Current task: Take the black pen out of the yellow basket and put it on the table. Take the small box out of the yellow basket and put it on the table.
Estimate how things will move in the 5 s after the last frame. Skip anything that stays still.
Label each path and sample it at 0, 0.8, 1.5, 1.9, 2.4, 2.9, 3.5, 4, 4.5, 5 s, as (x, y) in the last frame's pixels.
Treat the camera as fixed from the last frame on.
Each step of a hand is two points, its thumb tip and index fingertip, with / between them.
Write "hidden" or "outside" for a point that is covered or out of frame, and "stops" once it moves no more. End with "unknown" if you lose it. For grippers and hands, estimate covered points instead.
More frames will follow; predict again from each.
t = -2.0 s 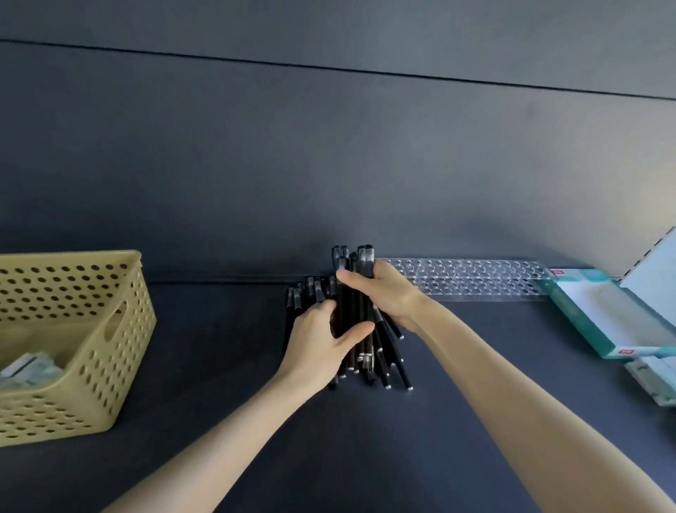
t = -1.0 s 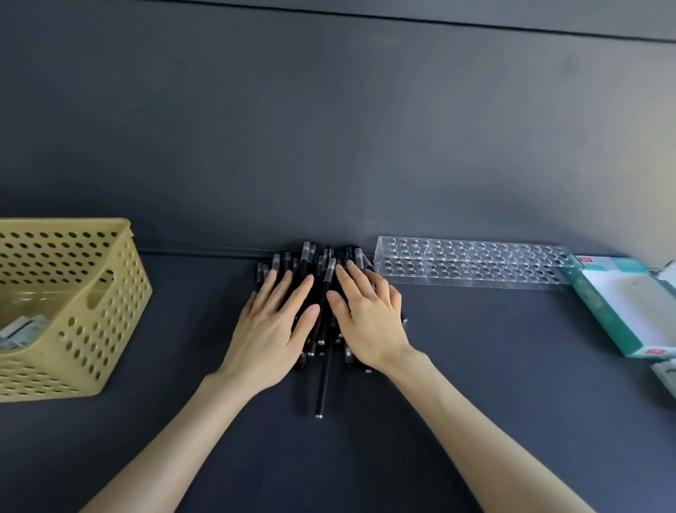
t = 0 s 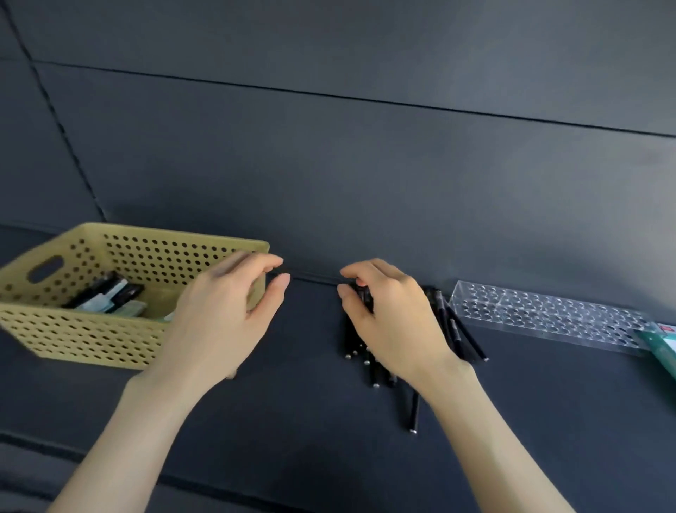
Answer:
bunch of small white and teal boxes: hidden hidden (133, 332) (123, 314) (129, 332) (135, 327) (146, 329) (145, 327) (164, 261) (279, 271)
bunch of small white and teal boxes: hidden (159, 317) (172, 314) (149, 293) (158, 307) (160, 331) (194, 318) (195, 316) (168, 251) (295, 292)
left hand: (289, 273)/(282, 263) (133, 271)/(152, 257) (124, 329)/(164, 313) (129, 312)/(132, 309) (118, 337)/(132, 333) (125, 330)/(146, 325) (134, 336)/(170, 329) (135, 339)/(139, 330) (158, 266)/(170, 269) (280, 276)/(305, 274)
right hand: (343, 282)/(341, 268) (150, 255)/(159, 244) (171, 331)/(184, 314) (154, 313)/(155, 306) (156, 323)/(168, 320) (160, 352)/(169, 340) (191, 332)/(209, 316) (193, 325)/(213, 319) (184, 258)/(196, 252) (318, 290)/(316, 266)

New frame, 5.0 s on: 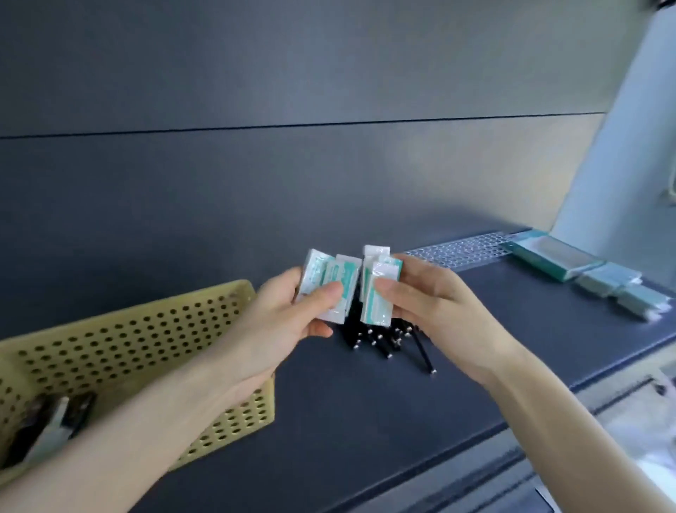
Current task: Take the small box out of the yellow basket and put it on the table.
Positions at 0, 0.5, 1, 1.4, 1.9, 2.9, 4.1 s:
bunch of small white and teal boxes: (328, 285) outside (667, 269) (637, 278) (660, 287) (664, 292) outside
bunch of small white and teal boxes: (379, 286) outside outside outside outside outside outside
left hand: (338, 286)/(348, 278) outside (653, 271)/(656, 270) (614, 282)/(615, 287) (622, 292)/(634, 306) (629, 291)/(613, 298) (572, 386)/(539, 377)
right hand: (377, 282)/(358, 267) outside outside/(674, 264) (659, 273)/(652, 271) (656, 283)/(653, 284) (655, 281)/(656, 293) (580, 346)/(553, 333)

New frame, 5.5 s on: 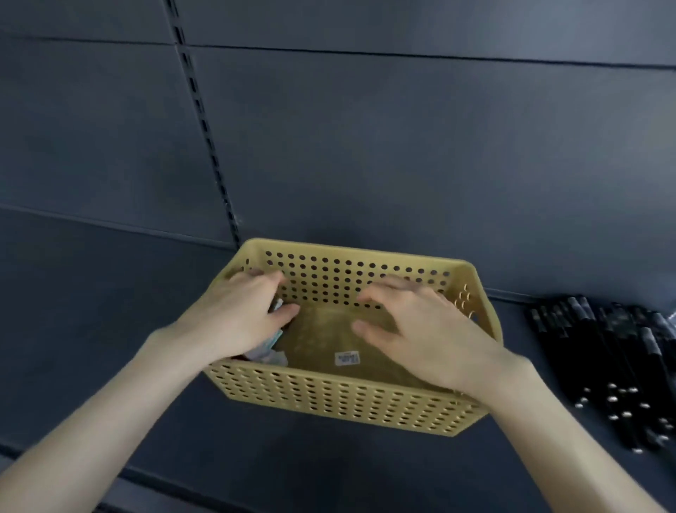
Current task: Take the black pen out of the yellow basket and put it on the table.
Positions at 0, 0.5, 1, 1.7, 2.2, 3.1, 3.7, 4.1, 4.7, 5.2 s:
bunch of black pens: hidden (235, 358) (279, 347) (291, 352) (314, 307) (306, 296) (314, 242) (343, 244) (344, 253) (362, 281)
left hand: (305, 301)/(291, 278) (301, 337)/(306, 281) (307, 343)/(299, 308) (317, 365)/(324, 340) (355, 330)/(341, 325) (350, 313)/(335, 318) (343, 239)/(355, 246) (370, 223)/(388, 236) (350, 272)/(368, 289) (330, 373)/(343, 368)
right hand: (347, 313)/(346, 285) (340, 346)/(346, 317) (344, 344)/(347, 319) (346, 358)/(341, 335) (348, 287)/(340, 298) (351, 291)/(347, 288) (357, 285)/(354, 272) (329, 294)/(323, 314) (344, 285)/(333, 297) (356, 296)/(353, 311)

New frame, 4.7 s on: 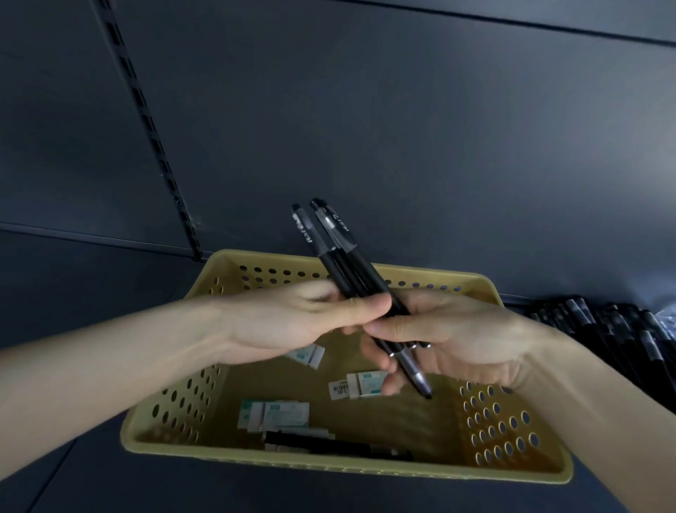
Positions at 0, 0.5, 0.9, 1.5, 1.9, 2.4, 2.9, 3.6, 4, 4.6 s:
bunch of black pens: (362, 291) (381, 320) (397, 310) (412, 273) (416, 249) (404, 258) (463, 278) outside outside outside
pair of black pens: (338, 446) (338, 446) (355, 446) (310, 353) (358, 353) (376, 319) (454, 347) outside outside outside
left hand: (375, 320)/(384, 324) (341, 432)/(351, 414) (382, 449)/(367, 457) (340, 346)/(333, 360) (378, 323)/(377, 327) (370, 257)/(363, 248) (406, 210)/(410, 218) outside outside (663, 340)/(610, 297)
right hand: (363, 330)/(343, 341) (374, 338)/(365, 351) (381, 324)/(371, 335) (389, 288)/(397, 322) (374, 265)/(397, 295) (365, 269)/(342, 282) (427, 297)/(374, 316) outside outside outside

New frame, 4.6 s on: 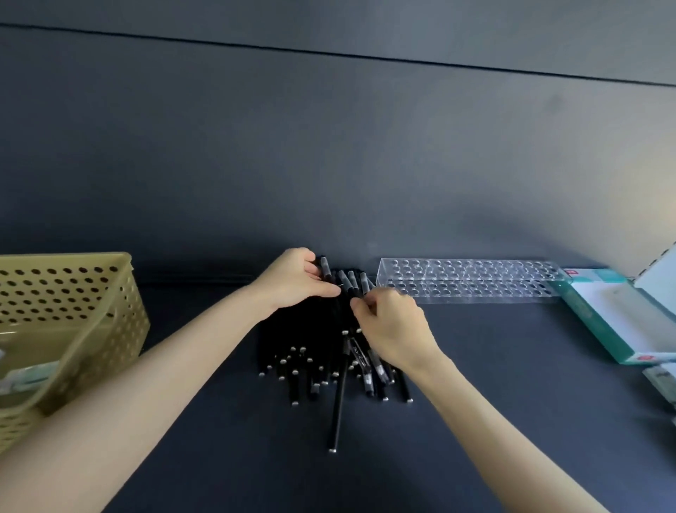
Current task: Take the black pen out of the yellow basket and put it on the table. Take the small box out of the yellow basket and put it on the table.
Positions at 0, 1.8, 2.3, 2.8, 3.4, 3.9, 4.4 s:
bunch of small white and teal boxes: (32, 376) (32, 376) (36, 376) outside outside outside outside
left hand: (339, 292)/(321, 263) outside unknown
right hand: (353, 295)/(364, 314) outside (23, 378)/(41, 361) outside outside outside outside/(5, 407)

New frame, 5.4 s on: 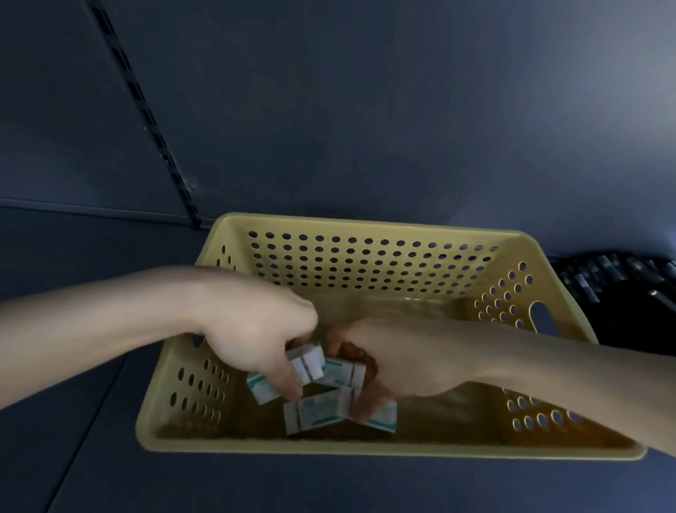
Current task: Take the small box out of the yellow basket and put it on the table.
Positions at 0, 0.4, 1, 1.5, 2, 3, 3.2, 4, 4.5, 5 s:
bunch of small white and teal boxes: (286, 373) (286, 370) (279, 351) (270, 359) (283, 347) outside outside outside outside outside
bunch of small white and teal boxes: (365, 407) (353, 408) (351, 390) (334, 422) (348, 403) outside hidden outside outside outside
left hand: (313, 382)/(300, 359) (308, 384)/(297, 359) (298, 371)/(290, 340) (288, 384)/(289, 346) (304, 377)/(300, 340) outside outside outside outside outside
right hand: (347, 405)/(325, 363) (327, 411)/(328, 383) (330, 413)/(317, 367) (306, 414)/(289, 393) (319, 402)/(334, 403) unknown

